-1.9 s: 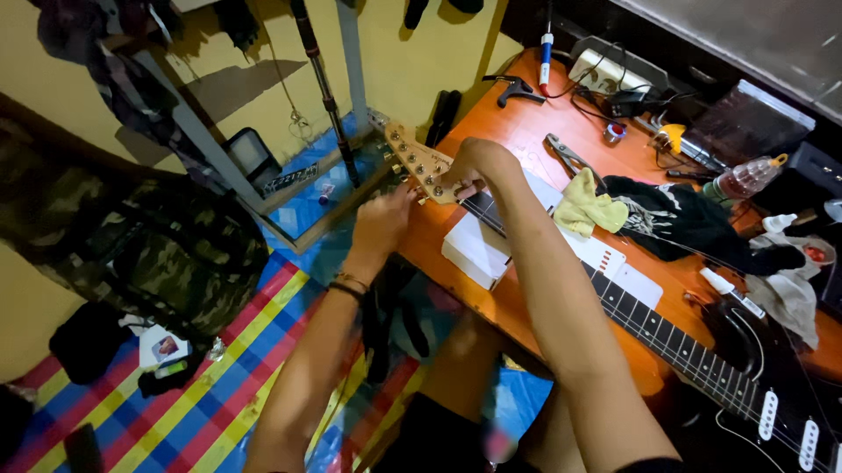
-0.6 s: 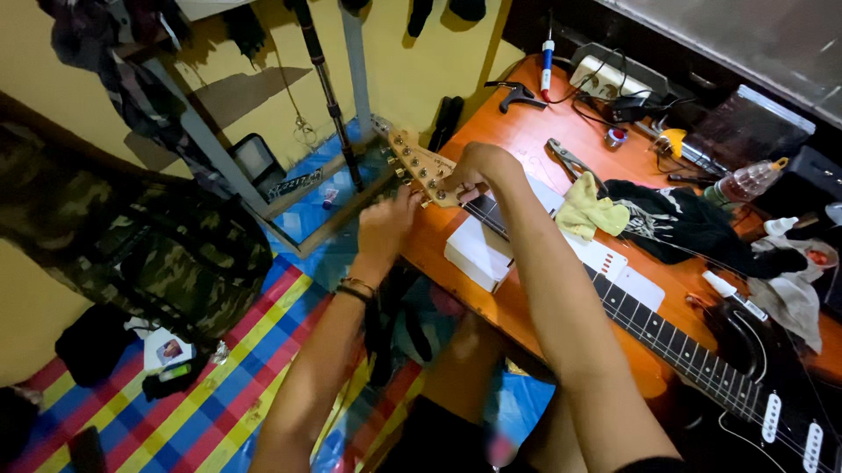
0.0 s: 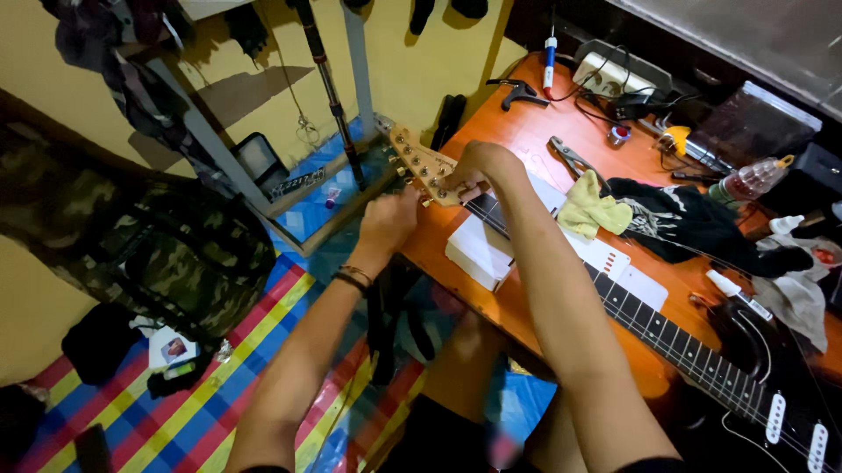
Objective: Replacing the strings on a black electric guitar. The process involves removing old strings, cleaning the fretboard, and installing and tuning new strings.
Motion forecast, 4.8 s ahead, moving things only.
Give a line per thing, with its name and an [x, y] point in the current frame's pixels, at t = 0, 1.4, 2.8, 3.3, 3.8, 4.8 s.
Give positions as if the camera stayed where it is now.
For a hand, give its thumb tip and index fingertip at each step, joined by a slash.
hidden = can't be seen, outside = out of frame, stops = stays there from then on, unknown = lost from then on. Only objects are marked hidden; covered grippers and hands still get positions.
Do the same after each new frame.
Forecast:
left hand: [417, 196]/[407, 205] [415, 191]/[414, 195] stops

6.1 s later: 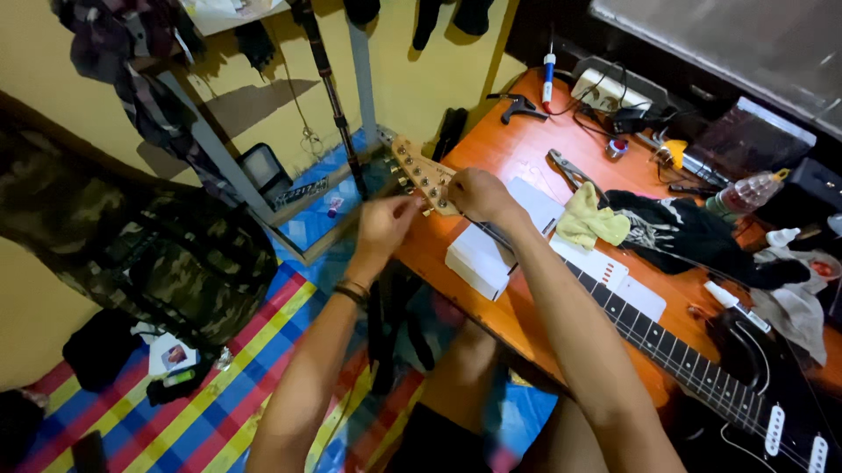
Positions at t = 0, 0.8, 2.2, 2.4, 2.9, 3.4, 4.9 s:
thin steel guitar string: [638, 327] [640, 329] [644, 329] [645, 329] [649, 328] [658, 331] [646, 325]

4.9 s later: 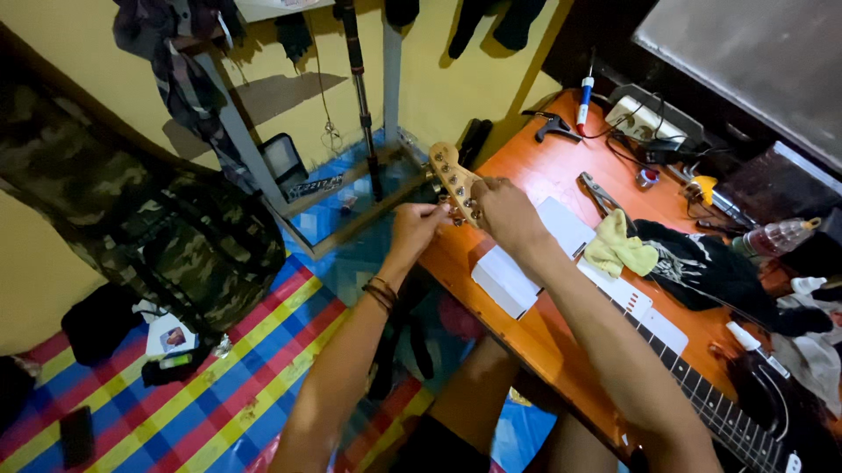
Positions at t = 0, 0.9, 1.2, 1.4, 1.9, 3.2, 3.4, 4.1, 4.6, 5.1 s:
left hand: [452, 206]/[451, 210] [459, 213]/[455, 213] [455, 211]/[453, 211] [457, 209]/[453, 216] [456, 214]/[452, 217] [448, 215]/[452, 211] [453, 217]/[455, 211] [455, 215]/[450, 216] [469, 206]/[469, 199] [472, 204]/[466, 201]
right hand: [483, 216]/[479, 200] [481, 225]/[479, 197] [481, 224]/[480, 201] [480, 226]/[479, 201] [479, 222]/[477, 196] [478, 206]/[474, 193] stops

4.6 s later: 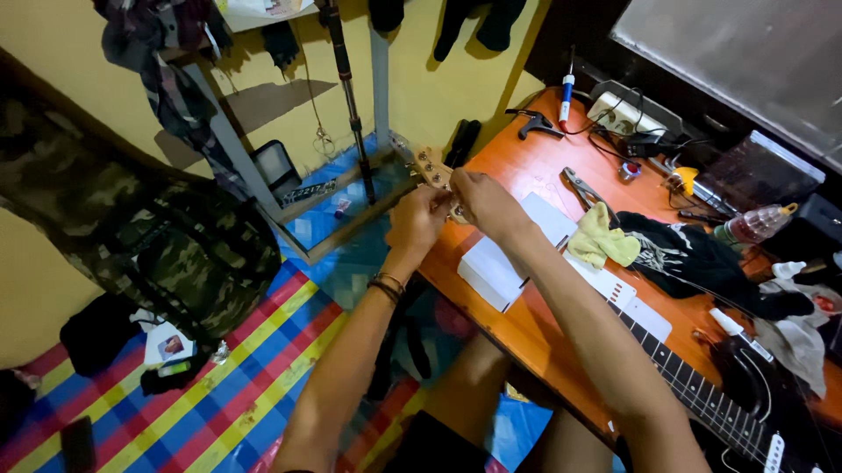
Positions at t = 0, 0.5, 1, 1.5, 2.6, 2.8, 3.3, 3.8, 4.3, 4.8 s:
left hand: [452, 202]/[452, 196] [455, 200]/[450, 198] [453, 198]/[450, 196] [455, 199]/[453, 197] [458, 201]/[452, 208] [452, 203]/[450, 208] [437, 203]/[428, 207] [438, 210]/[441, 216] [431, 210]/[431, 218] [445, 212]/[442, 210]
right hand: [462, 206]/[457, 188] [463, 201]/[465, 201] [469, 211]/[470, 209] [468, 208]/[468, 200] [458, 196]/[461, 199] stops

